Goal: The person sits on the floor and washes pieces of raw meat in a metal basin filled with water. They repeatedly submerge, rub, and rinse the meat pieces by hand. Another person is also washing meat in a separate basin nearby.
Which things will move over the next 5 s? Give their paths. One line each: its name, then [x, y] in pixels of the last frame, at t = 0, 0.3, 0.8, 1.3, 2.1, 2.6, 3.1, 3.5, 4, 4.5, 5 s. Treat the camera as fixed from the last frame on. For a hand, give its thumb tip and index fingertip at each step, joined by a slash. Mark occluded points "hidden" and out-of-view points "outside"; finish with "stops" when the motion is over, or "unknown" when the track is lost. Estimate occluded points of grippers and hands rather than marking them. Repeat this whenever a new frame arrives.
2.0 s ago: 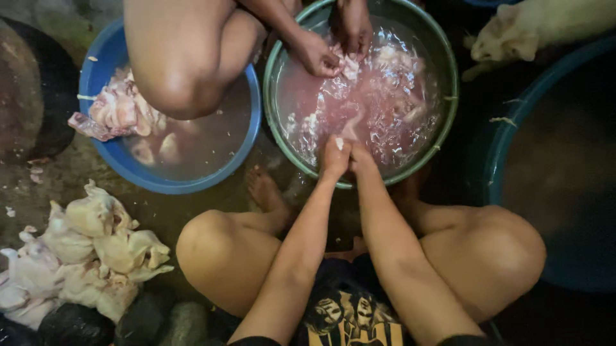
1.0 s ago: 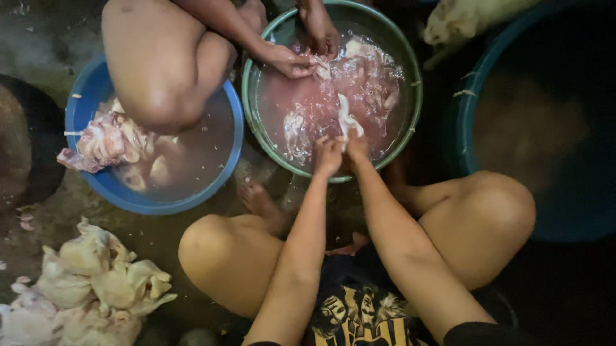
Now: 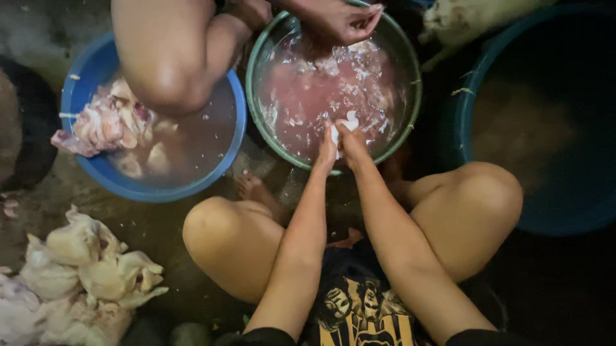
pale raw chicken piece: [344, 127] [346, 128] [348, 130] [344, 138] [340, 134] [335, 135] [453, 115] hidden hidden hidden hidden
raw chicken piece with skin: hidden hidden hidden hidden hidden hidden hidden hidden [352, 125] [332, 123] [325, 132]
left hand: [327, 117]/[338, 119] [345, 130]/[342, 122] [344, 134]/[344, 126] [345, 141]/[347, 131] [330, 127]/[328, 133] [325, 122]/[331, 128] [344, 142]/[325, 134] [359, 145]/[355, 126] [346, 115]/[345, 134] [337, 117]/[330, 107] [312, 113]/[316, 116]
right hand: [337, 119]/[333, 122] [359, 114]/[345, 118] [361, 115]/[353, 118] [348, 120]/[343, 129] [326, 122]/[322, 127] [350, 110]/[331, 120] [480, 100]/[468, 103] [492, 122]/[497, 129] [359, 115]/[356, 116] [338, 115]/[328, 117] [327, 134]/[322, 118]

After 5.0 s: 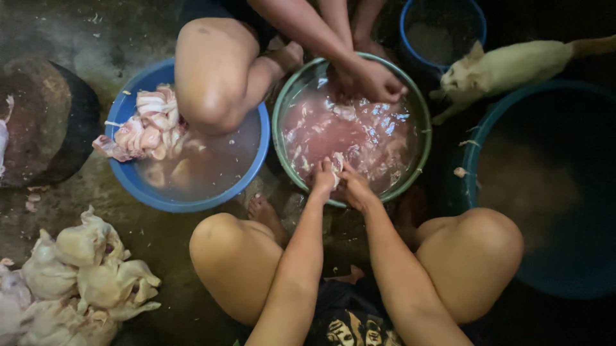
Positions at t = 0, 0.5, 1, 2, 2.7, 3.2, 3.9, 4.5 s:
left hand: [328, 152]/[330, 156] [335, 156]/[334, 163] [340, 161]/[337, 168] [341, 173]/[340, 166] [329, 173]/[325, 164] [318, 159]/[316, 155] [339, 168]/[340, 160] [342, 165]/[343, 171]
right hand: [339, 173]/[336, 158] [341, 170]/[337, 161] [345, 167]/[343, 166] [356, 158]/[363, 157] [350, 154]/[351, 161] [352, 153]/[349, 155] [348, 156]/[346, 150] [348, 164]/[350, 158]

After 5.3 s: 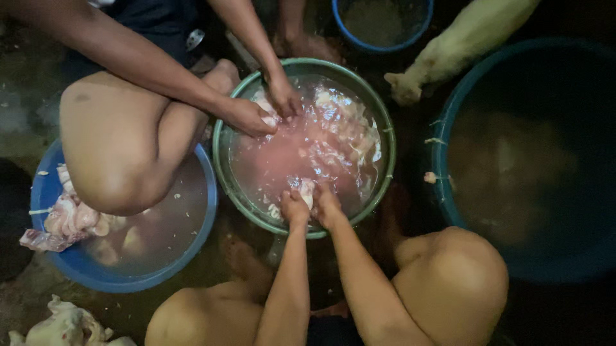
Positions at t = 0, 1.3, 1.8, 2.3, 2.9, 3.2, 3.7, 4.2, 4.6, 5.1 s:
raw chicken piece with skin: [306, 193] [306, 184] [332, 188] [486, 153] hidden hidden hidden hidden hidden hidden
raw chicken drumstick: hidden hidden hidden hidden hidden hidden [329, 169] [303, 185] [304, 179] [311, 180]
left hand: [294, 185]/[292, 189] [307, 183]/[306, 179] [332, 187]/[334, 185] [334, 189]/[313, 180] [372, 160]/[359, 160] [381, 151]/[376, 156] [324, 161]/[332, 160] [307, 187]/[296, 175] [304, 182]/[294, 172] [315, 186]/[304, 176]
right hand: [318, 183]/[304, 184] [312, 183]/[304, 186] [343, 173]/[331, 177] [519, 165]/[498, 148] [463, 133]/[497, 138] [431, 136]/[458, 126] [337, 169]/[330, 171] [327, 164]/[320, 166] [315, 175]/[321, 164] [328, 168]/[329, 168]

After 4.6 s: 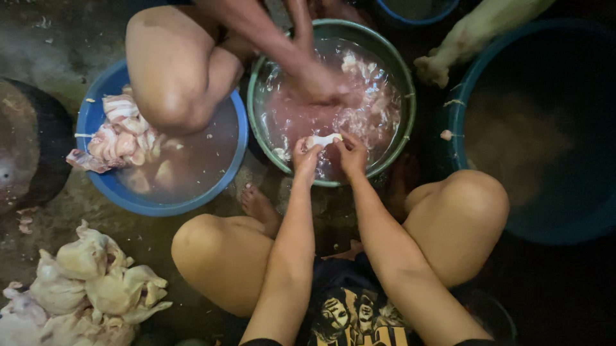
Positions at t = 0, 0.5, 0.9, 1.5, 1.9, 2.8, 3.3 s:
raw chicken drumstick: [322, 140] [329, 142] [335, 141] [321, 136] [324, 138] [337, 139] [333, 133]
left hand: [323, 142]/[314, 134] [332, 148]/[322, 138] [331, 145]/[322, 137] [314, 138]/[312, 133] [317, 139]/[316, 136] [341, 135]/[325, 117] [343, 60]/[338, 18]
right hand: [334, 137]/[339, 127] [345, 132]/[346, 133] [358, 129]/[359, 131] [377, 128]/[377, 127] [392, 100]/[414, 92] [346, 128]/[340, 127] [338, 120]/[345, 108]

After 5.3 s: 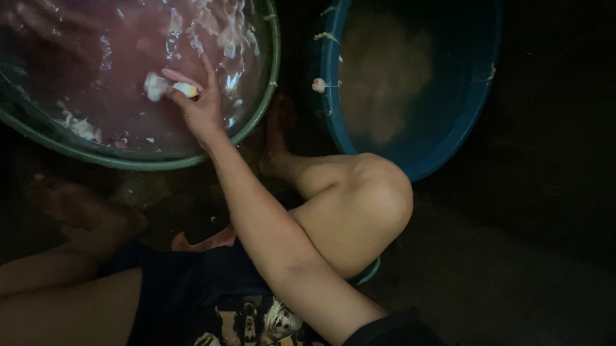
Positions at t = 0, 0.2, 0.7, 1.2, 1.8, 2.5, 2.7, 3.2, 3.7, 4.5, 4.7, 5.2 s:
raw chicken drumstick: [170, 88] [172, 89] [168, 89] [153, 81] [178, 91] [187, 93] [183, 92] [195, 99] [190, 98] stops
right hand: [162, 84]/[206, 44] [162, 82]/[205, 42] [159, 84]/[200, 40] [163, 68]/[165, 47] [190, 85]/[188, 80] [198, 80]/[199, 86] [197, 81]/[196, 83] [204, 87]/[201, 87] [202, 87]/[196, 81] [202, 87]/[200, 86] stops

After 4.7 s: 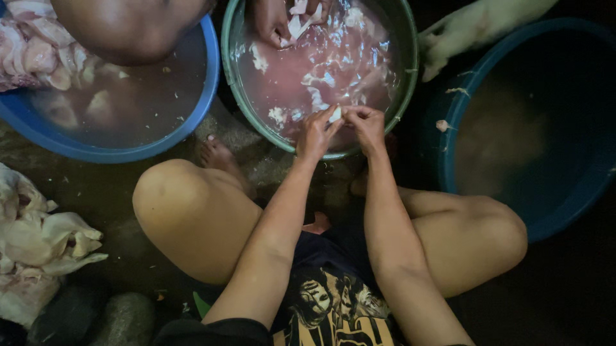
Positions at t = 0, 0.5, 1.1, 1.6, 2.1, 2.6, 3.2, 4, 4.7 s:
raw chicken drumstick: [334, 114] [335, 115] [307, 112] [367, 93] hidden hidden hidden hidden hidden
small pink raw chicken piece: hidden hidden hidden hidden hidden hidden [317, 106] [300, 100] [309, 103]
left hand: [342, 121]/[335, 104] [343, 121]/[336, 104] [303, 93]/[310, 104] [306, 100]/[300, 101] [342, 129]/[335, 112] [347, 103]/[342, 96] [315, 94]/[314, 82] [302, 87]/[302, 88] [309, 95]/[309, 94]
right hand: [346, 110]/[344, 109] [347, 111]/[344, 109] [306, 123]/[307, 109] [383, 103]/[373, 104] [454, 105]/[476, 121] [396, 93]/[416, 87] [323, 97]/[315, 93] [308, 104]/[307, 91] [316, 102]/[317, 94]

